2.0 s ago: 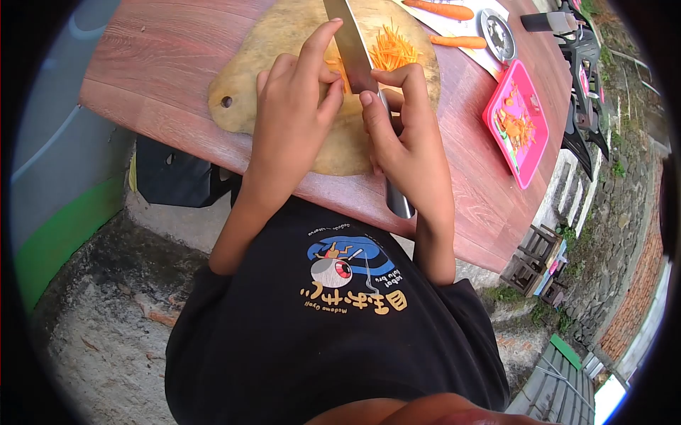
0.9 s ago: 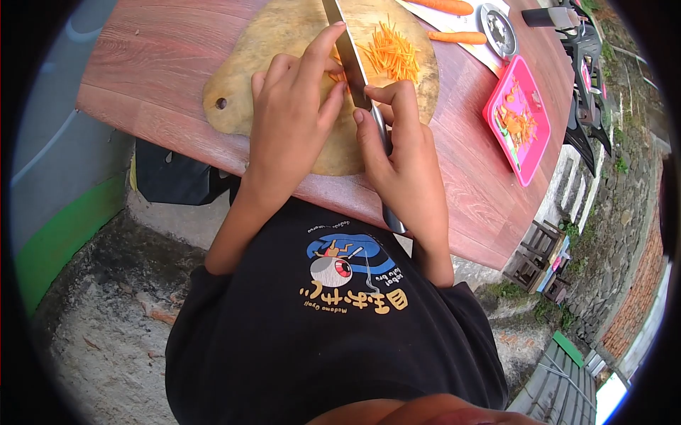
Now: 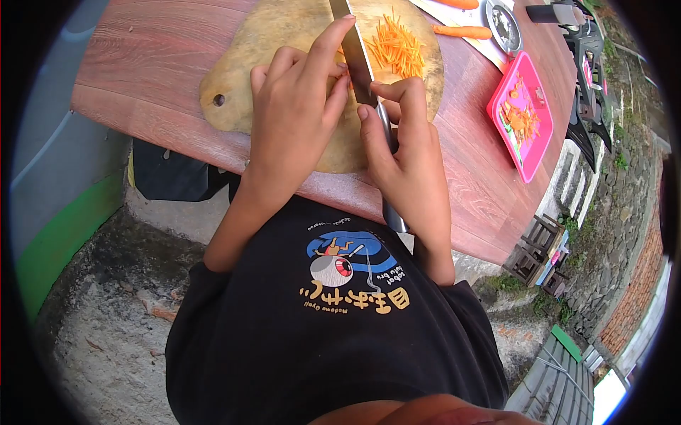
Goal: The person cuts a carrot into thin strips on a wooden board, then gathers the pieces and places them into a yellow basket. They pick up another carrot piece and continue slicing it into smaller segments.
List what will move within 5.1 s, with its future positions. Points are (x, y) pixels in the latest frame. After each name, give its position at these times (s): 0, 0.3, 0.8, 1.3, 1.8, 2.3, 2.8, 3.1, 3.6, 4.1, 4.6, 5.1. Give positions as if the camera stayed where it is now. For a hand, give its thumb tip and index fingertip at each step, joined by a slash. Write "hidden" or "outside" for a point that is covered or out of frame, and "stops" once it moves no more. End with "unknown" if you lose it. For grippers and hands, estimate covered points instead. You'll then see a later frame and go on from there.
steel chef's knife: (364, 87) (364, 86) (359, 80) (381, 65) (396, 75) (403, 77) (423, 82) (458, 86) (453, 91) (446, 88) (413, 93) (412, 102)
left hand: (344, 79)/(354, 22) (343, 80)/(353, 20) (342, 79)/(353, 18) (345, 78)/(356, 19) (335, 69)/(333, 8) (354, 63)/(348, 0) (396, 53)/(382, 21) (390, 40)/(392, 18) (375, 48)/(393, 7) (367, 38)/(397, 6) (301, 34)/outside outside
right hand: (364, 112)/(380, 94) (364, 110)/(381, 92) (358, 103)/(372, 87) (381, 93)/(396, 75) (397, 107)/(409, 91) (404, 110)/(415, 94) (432, 115)/(439, 94) (460, 117)/(468, 101) (451, 122)/(463, 104) (446, 118)/(456, 103) (422, 122)/(429, 106) (420, 135)/(423, 119)

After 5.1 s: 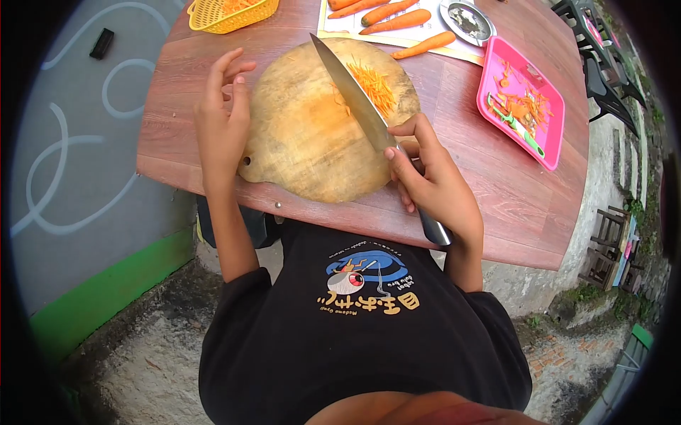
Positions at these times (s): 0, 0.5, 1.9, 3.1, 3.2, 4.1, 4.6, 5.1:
steel chef's knife: (373, 127) (463, 115) (571, 196) (558, 175) (556, 173) (550, 164) (440, 153) (426, 163)
left hand: (239, 80)/(237, 51) (309, 95)/(312, 54) (298, 105)/(280, 67) (324, 97)/(312, 52) (334, 108)/(327, 61) (329, 100)/(325, 61) (339, 24)/(350, 9) (346, 27)/(361, 13)
right hand: (388, 152)/(390, 138) (468, 155)/(478, 139) (567, 220)/(568, 207) (555, 199)/(555, 185) (554, 198)/(555, 185) (548, 188)/(552, 180) (452, 175)/(456, 166) (439, 182)/(442, 174)

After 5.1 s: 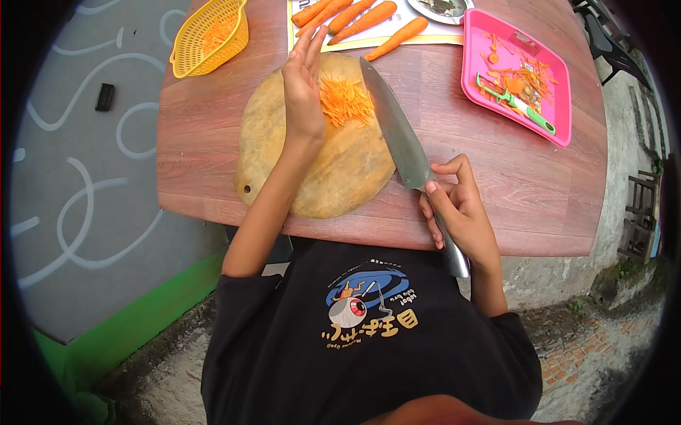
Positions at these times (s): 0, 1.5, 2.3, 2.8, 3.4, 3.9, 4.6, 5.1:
steel chef's knife: (412, 165) (365, 179) (214, 41) (260, 10) (415, 86) (425, 86) (433, 93) (430, 138)
left hand: (293, 49)/(315, 27) (369, 62)/(359, 38) outside outside (223, 21)/(223, 11) (228, 35)/(228, 17) (209, 10)/(209, 6) (243, 53)/(244, 29)
right hand: (428, 183)/(433, 174) (379, 191)/(387, 180) (222, 40)/(242, 26) outside (445, 93)/(448, 79) (455, 99)/(458, 82) (464, 108)/(467, 91) (449, 157)/(456, 145)

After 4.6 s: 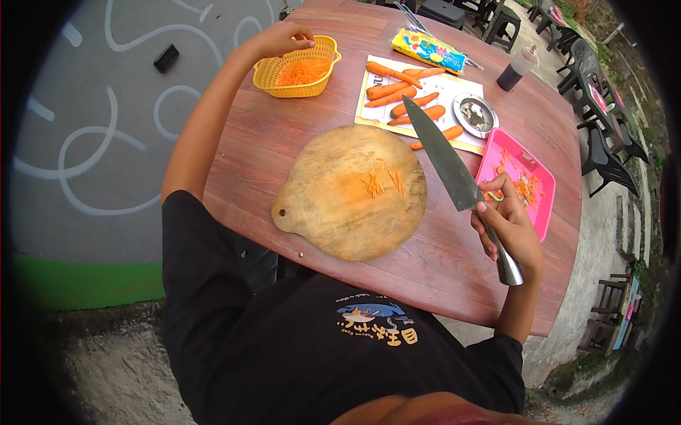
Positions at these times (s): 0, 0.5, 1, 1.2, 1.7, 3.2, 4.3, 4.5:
steel chef's knife: (462, 188) (446, 219) (413, 238) (391, 241) (373, 239) (385, 136) (436, 199) (427, 197)
small bunch of carrot strips: (381, 182) (381, 182) (381, 182) (373, 185) (365, 180) hidden hidden hidden
left hand: (312, 47)/(310, 42) (346, 107)/(351, 88) (356, 120)/(375, 111) (346, 122)/(370, 113) (340, 123)/(363, 108) (286, 12)/(307, 23) (346, 196)/(350, 175) (355, 187)/(361, 163)
right hand: (479, 202)/(483, 191) (456, 234)/(462, 227) (416, 255)/(424, 247) (394, 256)/(402, 248) (376, 254)/(386, 246) (399, 153)/(406, 144) (448, 210)/(453, 200) (440, 206)/(442, 198)

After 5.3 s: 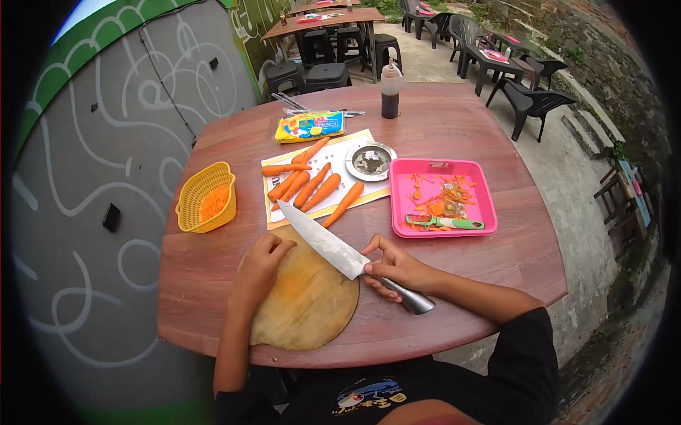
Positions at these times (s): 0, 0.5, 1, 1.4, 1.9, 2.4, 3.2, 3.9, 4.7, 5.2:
left hand: (279, 258)/(291, 245) (265, 264)/(276, 249) (249, 256)/(260, 241) (247, 248)/(254, 239) (245, 247)/(241, 237) (241, 249)/(238, 235) (244, 254)/(242, 238) (261, 254)/(254, 235) (245, 288)/(229, 264) (196, 289)/(179, 277)

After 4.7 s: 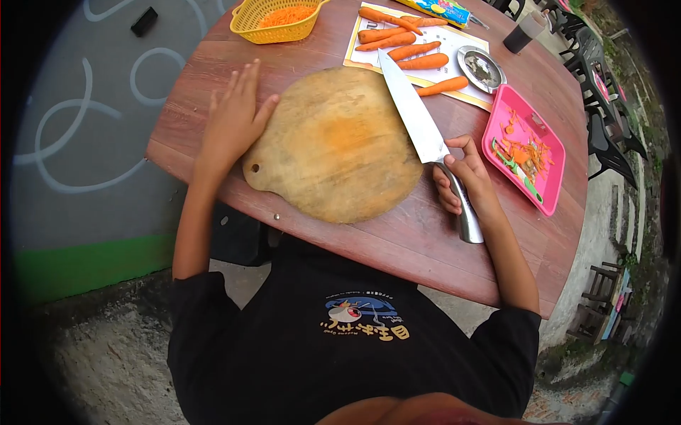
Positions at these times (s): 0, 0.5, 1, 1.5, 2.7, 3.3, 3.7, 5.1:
yellow plastic basket: (278, 16) (278, 16) (278, 16) (278, 16) (278, 16) (281, 14) (278, 9) (301, 17)
pile of thin carrot strips: (285, 17) (285, 17) (285, 17) (285, 17) (285, 17) (289, 22) (283, 16) (315, 23)
left hand: (285, 117)/(280, 81) (218, 102)/(201, 84) (241, 93)/(250, 63) (197, 80)/(182, 71) (236, 59)/(219, 49) (247, 30)/outside (242, 26)/outside (302, 40)/(310, 14)

